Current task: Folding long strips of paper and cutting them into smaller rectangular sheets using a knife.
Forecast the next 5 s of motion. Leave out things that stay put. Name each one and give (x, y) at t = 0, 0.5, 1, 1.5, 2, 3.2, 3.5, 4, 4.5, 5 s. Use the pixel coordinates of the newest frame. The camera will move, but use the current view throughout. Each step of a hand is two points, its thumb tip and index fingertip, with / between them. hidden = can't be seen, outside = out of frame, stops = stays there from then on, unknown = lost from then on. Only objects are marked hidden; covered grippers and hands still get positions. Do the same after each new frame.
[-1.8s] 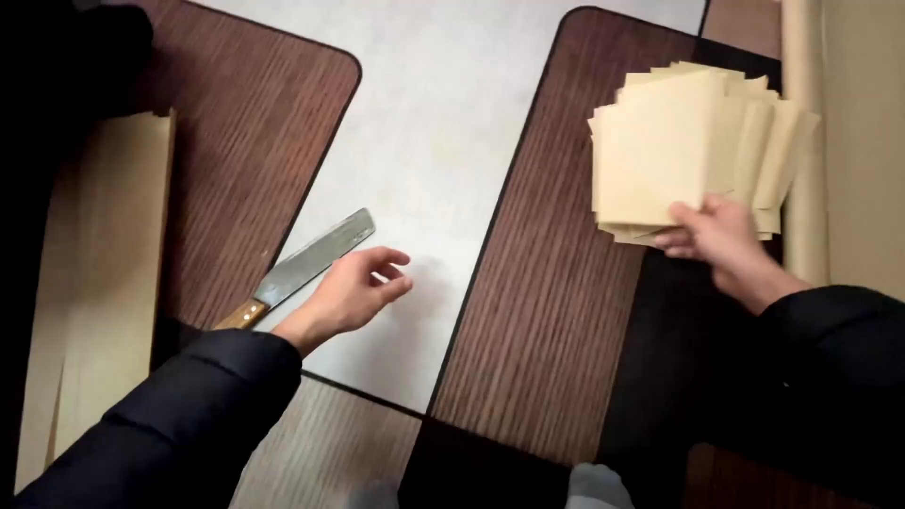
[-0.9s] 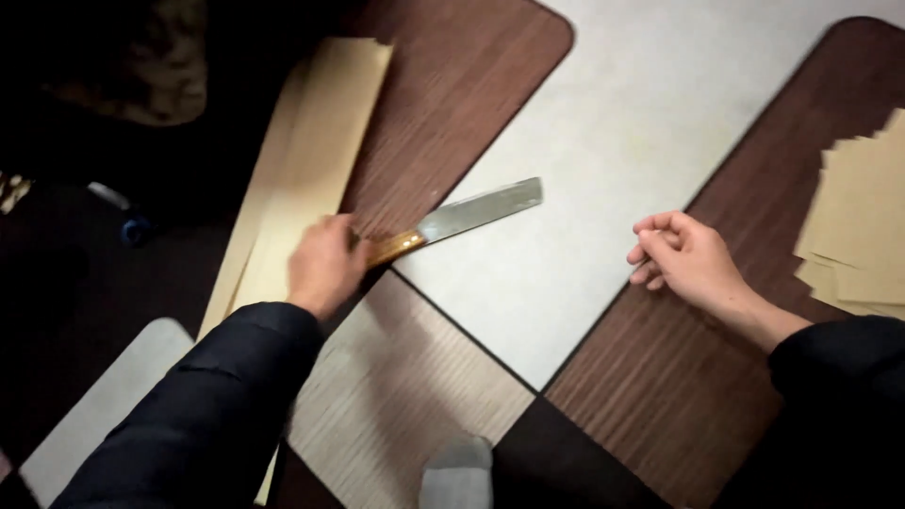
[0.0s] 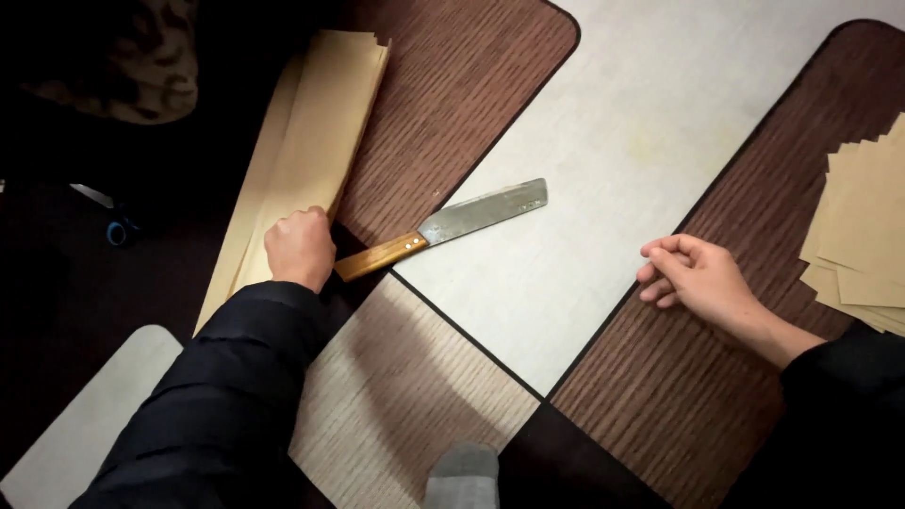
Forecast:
brown paper strip: (300, 205) (402, 149) (634, 218) (585, 256) (589, 261) (660, 253) (635, 278) (638, 269) (632, 262) (626, 266)
left hand: (313, 235)/(314, 233) (396, 195)/(401, 167) (583, 252)/(621, 230) (568, 314)/(586, 277) (569, 296)/(550, 325) (650, 273)/(693, 238) (626, 325)/(664, 299) (642, 334)/(661, 306) stops
right hand: (655, 252)/(644, 257) (657, 247)/(646, 250) (851, 218)/(755, 230) (816, 293)/(760, 323) (786, 348)/(772, 349) (712, 339)/(703, 328) (720, 340)/(702, 336) (756, 331)/(702, 334) stops

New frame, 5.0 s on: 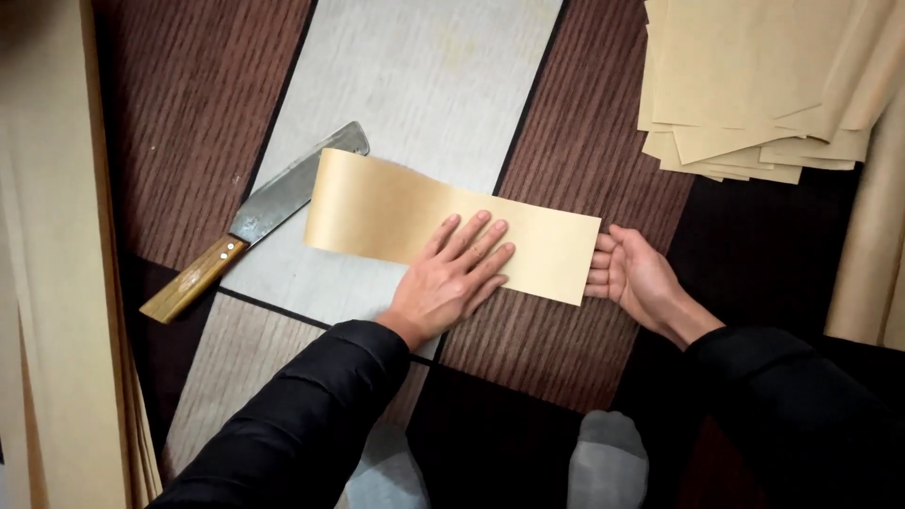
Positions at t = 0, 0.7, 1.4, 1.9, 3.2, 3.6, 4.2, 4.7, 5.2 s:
brown paper strip: (452, 226) (470, 230) (565, 250) (567, 255) (570, 249) (571, 250) (562, 283) (564, 301) (560, 268)
left hand: (508, 277)/(517, 243) (498, 265)/(507, 230) (430, 271)/(431, 221) (421, 265)/(427, 223) (429, 244)/(431, 184) (428, 288)/(438, 193) (422, 244)/(417, 197) (458, 255)/(457, 244) (346, 220)/(325, 182)
right hand: (617, 224)/(570, 239) (598, 241)/(590, 242) (699, 251)/(683, 257) (702, 257)/(685, 265) (708, 248)/(689, 257) (705, 249)/(688, 257) (696, 302)/(718, 330) (558, 281)/(557, 202) (580, 280)/(589, 293)

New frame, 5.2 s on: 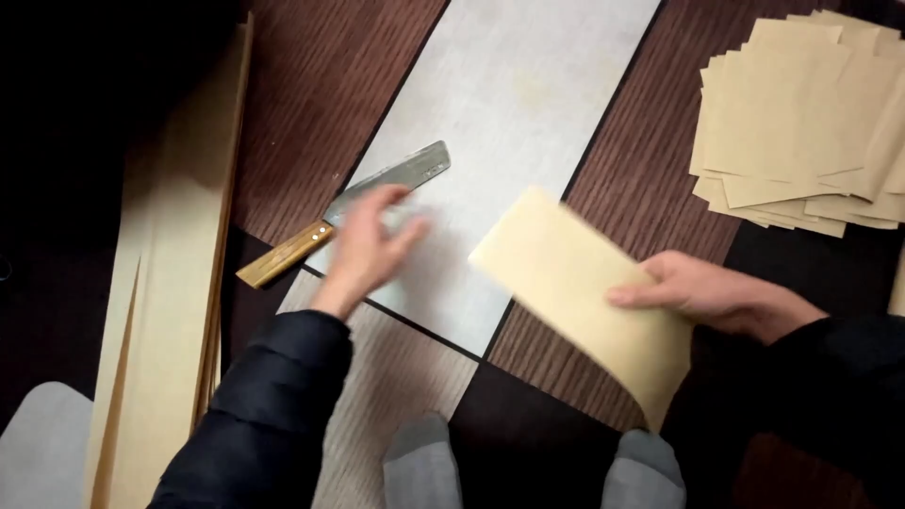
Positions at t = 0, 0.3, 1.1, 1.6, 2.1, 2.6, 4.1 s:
knife with wooden handle: (339, 212) (346, 217) (435, 218) (431, 219) (429, 215) (428, 212) (443, 214)
brown paper strip: (601, 294) (655, 274) (684, 238) (679, 236) (677, 229) (669, 228) (638, 232)
left hand: (422, 224)/(409, 193) (328, 255)/(314, 219) (406, 250)/(393, 227) (406, 254)/(389, 228) (404, 249)/(387, 227) (402, 250)/(388, 225) (416, 242)/(403, 218)
right hand: (620, 305)/(626, 321) (678, 283)/(665, 305) (708, 247)/(691, 273) (702, 241)/(706, 273) (700, 238)/(698, 265) (693, 238)/(700, 265) (670, 252)/(659, 268)

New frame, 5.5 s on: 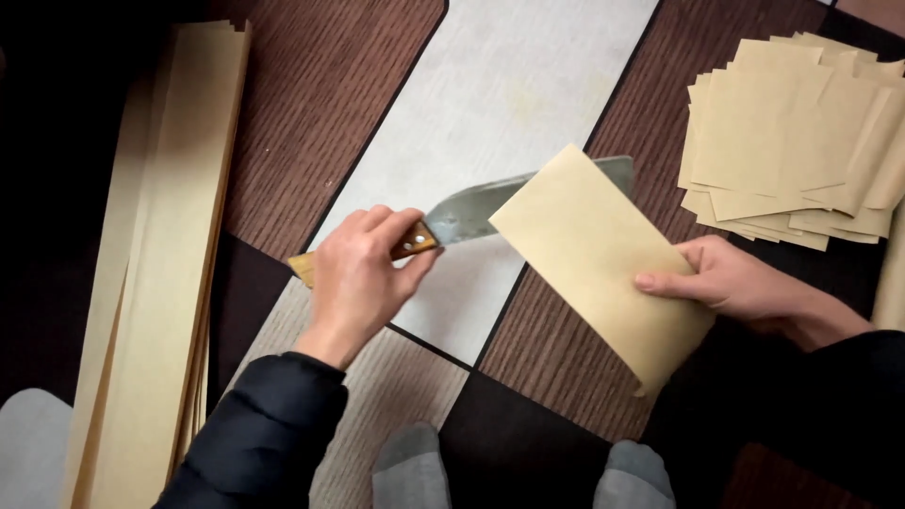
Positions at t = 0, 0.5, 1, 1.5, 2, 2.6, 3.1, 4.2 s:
knife with wooden handle: (461, 218) (470, 226) (437, 201) (336, 215) (338, 226) stops
brown paper strip: (605, 266) (611, 273) (602, 286) (592, 269) (529, 260) (501, 251) (465, 253) (514, 285)
brown paper half-strip: hidden hidden hidden hidden (498, 146) (630, 275) stops
left hand: (430, 244)/(421, 218) (436, 247)/(432, 229) (405, 233)/(397, 206) (343, 240)/(312, 214) (478, 245)/(475, 259) (457, 238)/(455, 229) (375, 230)/(381, 243) (537, 328)/(540, 284)
right hand: (647, 288)/(645, 301) (652, 291)/(652, 307) (642, 305)/(649, 323) (608, 263)/(620, 265) (586, 250)/(576, 266) (600, 282)/(607, 213) (588, 283)/(590, 290) (568, 291)/(576, 299)

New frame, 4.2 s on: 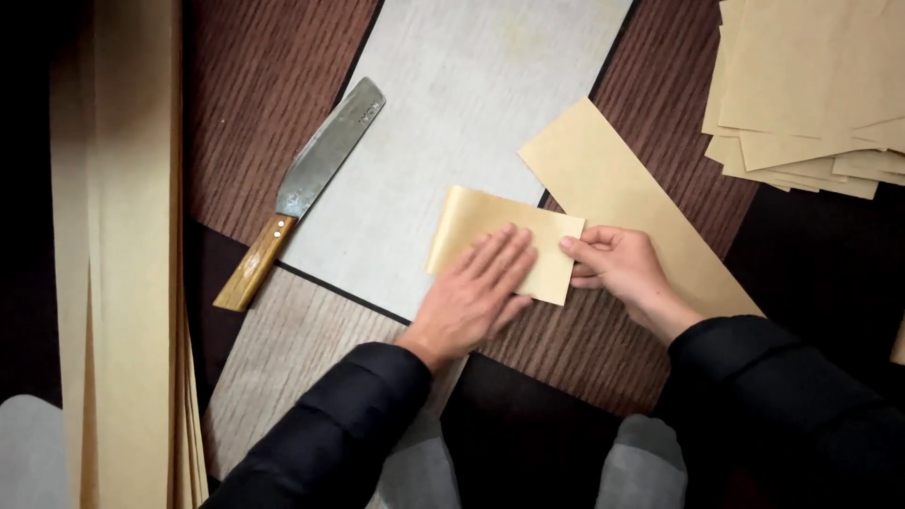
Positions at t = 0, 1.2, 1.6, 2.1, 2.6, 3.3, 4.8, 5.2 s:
brown paper strip: (506, 243) (511, 250) (509, 250) (511, 250) (507, 251) (506, 253) (525, 242) (511, 246)
left hand: (532, 296)/(535, 247) (462, 261)/(465, 210) (464, 261)/(463, 211) (451, 249)/(463, 210) (442, 236)/(460, 208) (444, 214)/(455, 181) (441, 257)/(424, 203) (449, 208)/(450, 227)
right hand: (568, 243)/(578, 249) (571, 248)/(577, 253) (570, 248)/(578, 255) (570, 249)/(579, 256) (570, 250)/(579, 257) (571, 250)/(580, 256) (591, 248)/(601, 257) (582, 249)/(592, 258)

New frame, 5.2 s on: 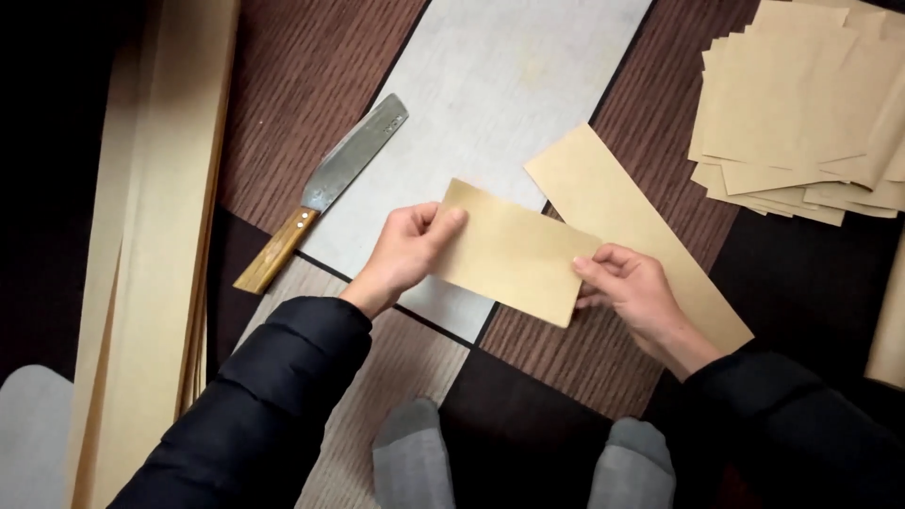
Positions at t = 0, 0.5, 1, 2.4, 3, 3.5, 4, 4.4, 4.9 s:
knife with wooden handle: (322, 191) (322, 191) (322, 191) (416, 207) (414, 202) (412, 200) (432, 199) (472, 194) (434, 196)
brown paper strip: (515, 253) (509, 298) (544, 269) (622, 212) (622, 206) (622, 202) (590, 210) (556, 220) (576, 218)
left hand: (462, 212)/(461, 232) (483, 243)/(471, 268) (385, 206)/(362, 169) (381, 242)/(364, 214) (379, 241)/(361, 210) (377, 238)/(361, 209) (395, 237)/(381, 207) (435, 225)/(419, 196) (396, 231)/(384, 194)
right hand: (579, 261)/(588, 271) (543, 318)/(541, 321) (574, 285)/(568, 285) (642, 243)/(619, 241) (643, 238)/(621, 241) (642, 235)/(620, 238) (615, 240)/(602, 238) (581, 255)/(573, 256) (601, 249)/(595, 250)

